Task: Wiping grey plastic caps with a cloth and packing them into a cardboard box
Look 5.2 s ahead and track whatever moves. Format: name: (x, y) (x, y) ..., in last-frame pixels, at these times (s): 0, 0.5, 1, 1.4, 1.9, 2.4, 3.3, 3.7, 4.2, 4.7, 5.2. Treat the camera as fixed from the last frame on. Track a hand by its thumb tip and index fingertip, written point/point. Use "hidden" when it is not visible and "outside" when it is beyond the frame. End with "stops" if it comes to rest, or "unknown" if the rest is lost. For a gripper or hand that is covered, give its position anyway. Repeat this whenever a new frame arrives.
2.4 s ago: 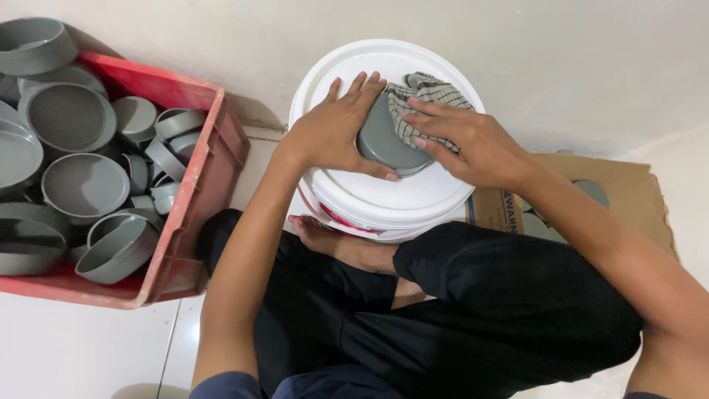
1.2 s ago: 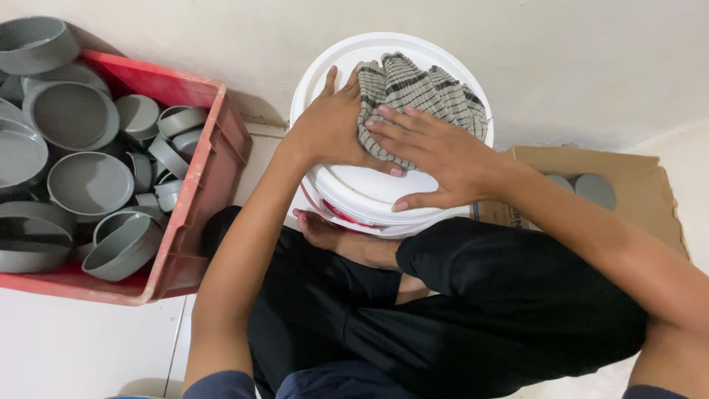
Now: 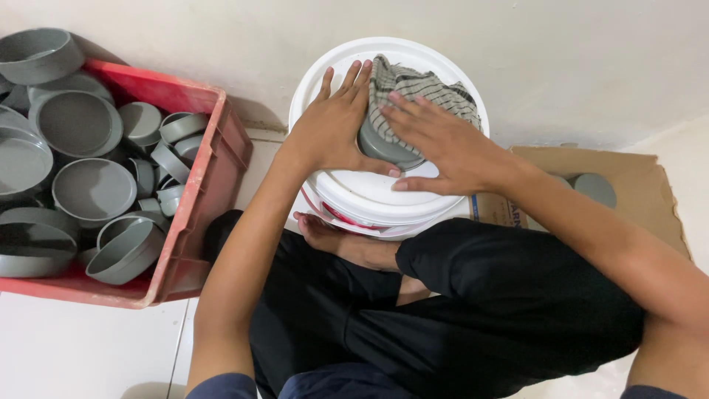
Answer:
grey checked cloth: (421, 102) (417, 107) (421, 104) (433, 99) (441, 89) (443, 91) (428, 110) (428, 105) (435, 94) (439, 92) (431, 99)
right hand: (395, 187)/(382, 120) (389, 214)/(372, 143) (396, 213)/(382, 137) (404, 200)/(395, 121) (402, 173)/(408, 106) (409, 164)/(415, 100) (388, 202)/(377, 135) (383, 213)/(378, 127) (391, 191)/(397, 112) (398, 178)/(406, 106) (399, 185)/(396, 114)

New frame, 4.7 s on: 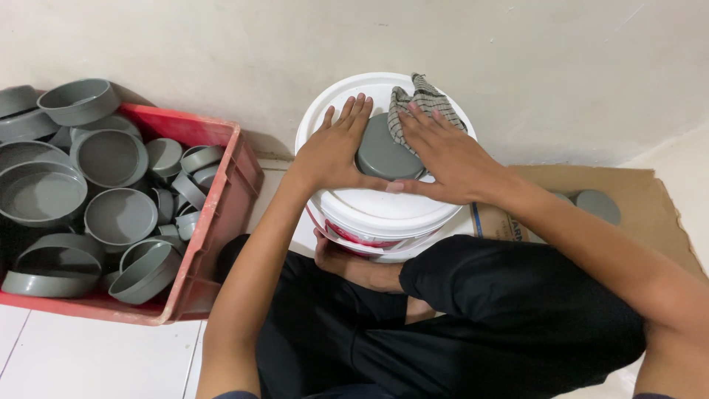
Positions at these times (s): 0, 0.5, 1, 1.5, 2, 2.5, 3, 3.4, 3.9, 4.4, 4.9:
grey checked cloth: (424, 115) (417, 122) (413, 131) (412, 132) (413, 139) (418, 127) (426, 117) (427, 115) (418, 123) (412, 131) (412, 133)
right hand: (392, 192)/(397, 130) (393, 198)/(388, 137) (382, 218)/(372, 154) (379, 228)/(366, 163) (379, 234)/(364, 162) (386, 225)/(374, 150) (395, 209)/(395, 140) (403, 198)/(402, 129) (394, 206)/(387, 141) (383, 216)/(375, 151) (378, 237)/(363, 164)

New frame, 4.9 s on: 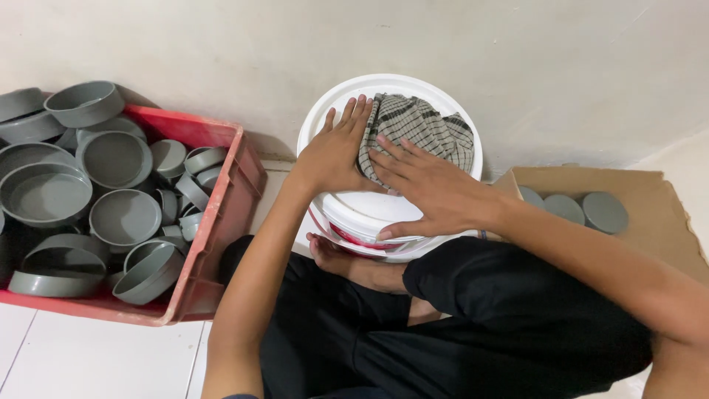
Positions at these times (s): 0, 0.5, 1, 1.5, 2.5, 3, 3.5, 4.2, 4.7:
grey checked cloth: (415, 135) (417, 137) (428, 113) (430, 116) (418, 127) (416, 132) stops
right hand: (380, 240)/(365, 167) (385, 242)/(367, 165) (393, 205)/(400, 134) (399, 192)/(410, 133) (396, 223)/(384, 149) (391, 240)/(374, 167) (387, 226)/(375, 161) stops

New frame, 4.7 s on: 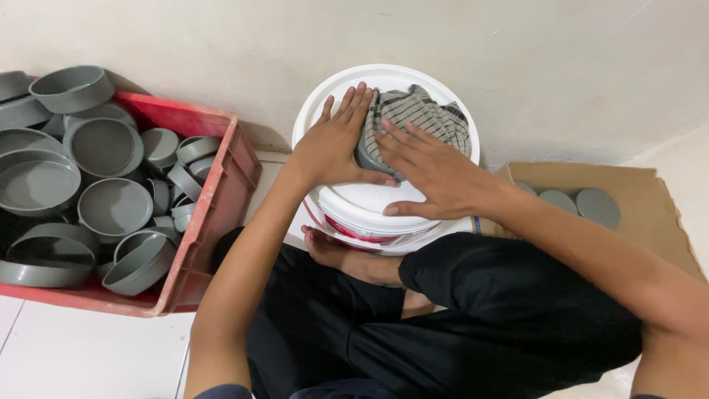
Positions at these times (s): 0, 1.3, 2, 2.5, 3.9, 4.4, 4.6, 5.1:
grey checked cloth: (414, 126) (415, 128) (414, 121) (413, 127) (419, 107) (419, 95) (426, 88) (427, 82)
left hand: (395, 188)/(372, 94) (396, 192)/(368, 93) (395, 190)/(370, 94) (394, 191)/(369, 96) (392, 188)/(368, 94) (389, 180)/(368, 86) stops
right hand: (385, 215)/(369, 149) (389, 222)/(369, 151) (389, 216)/(377, 149) (381, 234)/(366, 157) (384, 171)/(384, 121) (380, 167)/(385, 119) (379, 162)/(394, 112) (376, 143)/(398, 103)

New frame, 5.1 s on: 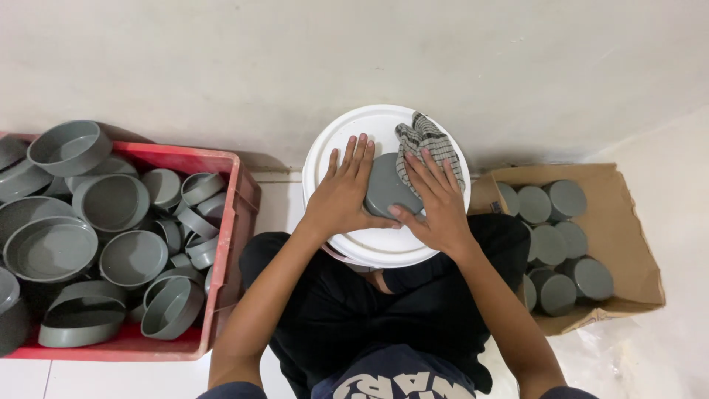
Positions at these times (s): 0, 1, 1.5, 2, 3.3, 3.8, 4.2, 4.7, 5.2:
grey checked cloth: (428, 151) (427, 155) (427, 159) (425, 168) (429, 162) (420, 170) (424, 162) (430, 149) (428, 150)
right hand: (388, 207)/(402, 167) (390, 227)/(395, 175) (393, 235)/(395, 180) (391, 249)/(388, 191) (396, 236)/(396, 182) (385, 254)/(384, 199) (383, 243)/(389, 183) (392, 220)/(401, 165) (395, 213)/(401, 163)

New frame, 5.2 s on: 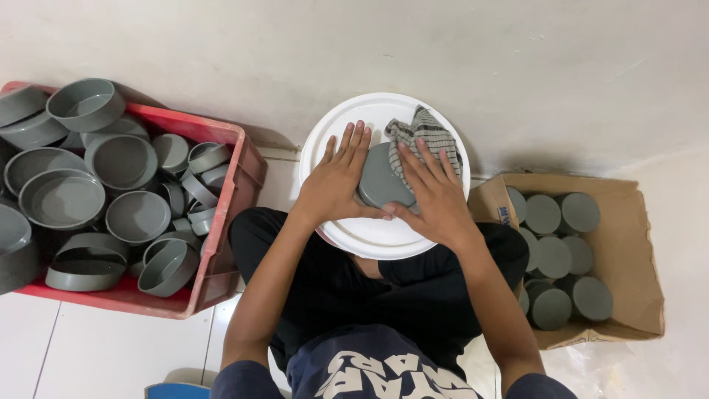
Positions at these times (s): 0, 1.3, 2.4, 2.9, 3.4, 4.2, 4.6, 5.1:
grey checked cloth: (424, 145) (420, 151) (414, 140) (415, 141) (416, 145) (414, 151) (407, 160) (410, 172)
right hand: (382, 206)/(395, 156) (379, 224)/(391, 170) (383, 207)/(393, 176) (375, 205)/(388, 164) (375, 209)/(387, 160) (359, 245)/(380, 166) (383, 221)/(396, 199) (365, 241)/(358, 185)

